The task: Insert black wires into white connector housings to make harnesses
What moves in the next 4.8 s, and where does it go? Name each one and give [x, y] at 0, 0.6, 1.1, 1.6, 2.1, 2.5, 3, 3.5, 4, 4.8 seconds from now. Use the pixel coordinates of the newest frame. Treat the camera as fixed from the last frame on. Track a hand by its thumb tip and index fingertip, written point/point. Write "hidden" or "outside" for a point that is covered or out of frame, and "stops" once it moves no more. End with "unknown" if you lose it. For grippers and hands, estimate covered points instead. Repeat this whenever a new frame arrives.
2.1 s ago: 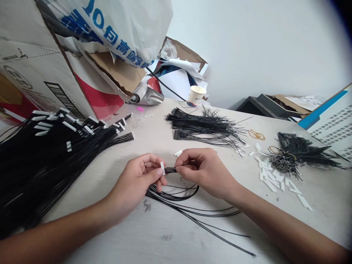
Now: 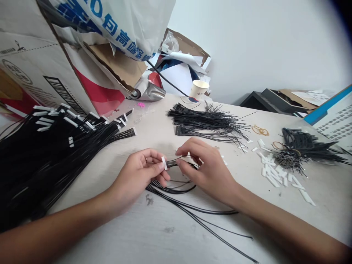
black wire harness: [176, 188] [175, 172] [177, 170] [177, 181] [175, 184] [176, 187] [176, 187] [177, 189] [178, 196] [176, 172]
right hand: [182, 159]/[178, 160] [174, 195]/[176, 201] [184, 193]/[178, 197] [227, 154]/[213, 157] [180, 156]/[180, 160] [188, 160]/[183, 165] [187, 164]/[183, 169] [181, 164]/[180, 166] [178, 168]/[177, 172] [172, 194]/[173, 201]

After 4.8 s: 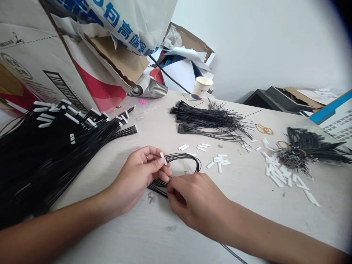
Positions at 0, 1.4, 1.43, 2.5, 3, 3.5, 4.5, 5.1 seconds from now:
black wire harness: [178, 170] [182, 179] [182, 179] [181, 193] [175, 179] [176, 169] [178, 169] [179, 177]
white connector housing: [163, 158] [165, 161] [165, 161] [169, 168] [162, 157] stops
left hand: [167, 160]/[165, 158] [169, 160]/[166, 158] [169, 160]/[167, 159] [172, 167]/[171, 169] [167, 157]/[165, 155] stops
right hand: [174, 192]/[175, 200] [198, 151]/[190, 146] [193, 152]/[187, 151] [177, 166]/[176, 175] [184, 175]/[181, 181] [177, 198]/[178, 204] [184, 194]/[177, 198] [224, 192]/[219, 211]

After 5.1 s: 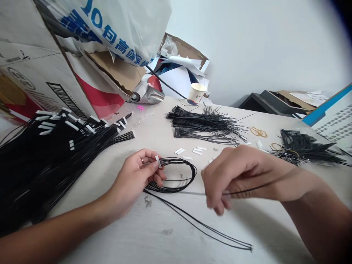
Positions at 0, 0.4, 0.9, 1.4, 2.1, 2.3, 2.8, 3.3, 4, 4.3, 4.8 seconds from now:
black wire harness: [173, 180] [173, 181] [173, 191] [174, 193] [173, 171] [171, 170] [172, 172] [172, 180] [172, 188] [175, 191] [174, 191]
white connector housing: [158, 161] [158, 162] [161, 166] [164, 168] [158, 162] [156, 160] [156, 162] [158, 162] [163, 168] stops
left hand: [160, 161]/[160, 161] [161, 162]/[159, 162] [164, 166]/[163, 165] [167, 167]/[165, 167] [162, 162]/[159, 160] [161, 162]/[158, 161] [160, 161]/[158, 161] [160, 162]/[159, 161] [166, 168]/[165, 166] [167, 170]/[166, 169] [168, 170]/[167, 169]
right hand: [212, 193]/[207, 211] [208, 138]/[199, 139] [175, 165]/[170, 170] [178, 165]/[172, 172] [168, 195]/[169, 203] [167, 200]/[165, 204] [171, 197]/[165, 203] [238, 186]/[234, 197] [181, 168]/[181, 170] stops

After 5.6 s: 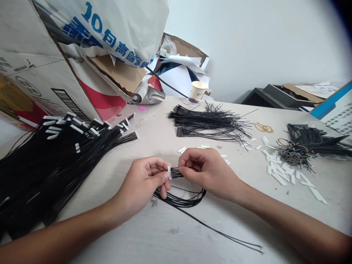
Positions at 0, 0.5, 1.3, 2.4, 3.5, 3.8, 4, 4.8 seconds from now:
black wire harness: [180, 194] [180, 197] [175, 175] [174, 175] [178, 179] [182, 184] [182, 189] [183, 196]
white connector housing: [169, 173] [169, 174] [159, 162] [161, 162] [163, 164] [169, 170] [170, 171] [171, 174]
left hand: [172, 172]/[173, 172] [171, 173]/[173, 172] [163, 161]/[160, 161] [163, 161]/[161, 161] [165, 162]/[163, 163] [171, 169]/[170, 170] [171, 170]/[171, 172] [173, 172]/[172, 176]
right hand: [182, 170]/[183, 173] [182, 171]/[183, 175] [182, 205]/[188, 215] [188, 202]/[186, 213] [197, 151]/[194, 150] [181, 162]/[180, 167] [182, 166]/[180, 172] [179, 171]/[181, 179]

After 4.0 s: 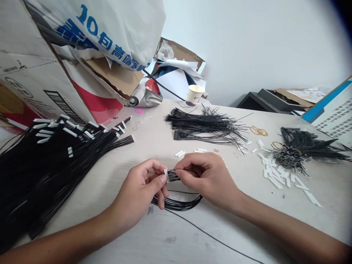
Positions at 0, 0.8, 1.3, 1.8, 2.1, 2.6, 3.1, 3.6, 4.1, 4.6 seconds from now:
black wire harness: [179, 195] [180, 203] [175, 180] [176, 182] [177, 183] [178, 190] [179, 192] [178, 192] [180, 200] [178, 207]
white connector housing: [167, 176] [167, 180] [160, 168] [161, 168] [162, 169] [165, 174] [166, 175] [166, 176] [167, 180] [169, 183]
left hand: [168, 175]/[167, 178] [169, 177]/[169, 182] [163, 166]/[161, 166] [163, 166]/[161, 167] [164, 168]/[161, 167] [167, 172]/[166, 173] [167, 173]/[166, 174] [167, 175]/[167, 176] [169, 176]/[170, 179] [170, 179]/[171, 182]
right hand: [179, 171]/[177, 178] [176, 176]/[178, 185] [184, 218]/[186, 223] [223, 201]/[220, 216] [215, 146]/[210, 144] [185, 167]/[182, 173] [187, 170]/[184, 176] [186, 168]/[182, 174] [185, 174]/[181, 181] [179, 177]/[177, 184]

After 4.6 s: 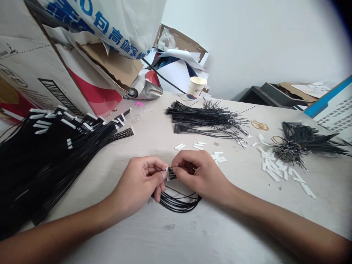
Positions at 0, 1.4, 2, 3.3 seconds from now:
black wire harness: [177, 197] [188, 133] [185, 134] [181, 132]
white connector housing: [168, 174] [235, 116] [234, 121] [231, 125]
left hand: [169, 171]/[170, 173] [154, 144]/[149, 143] [151, 143]/[146, 146] [144, 136]/[140, 130]
right hand: [178, 168]/[176, 175] [229, 113]/[237, 118] [229, 119]/[238, 122] [229, 126]/[228, 123]

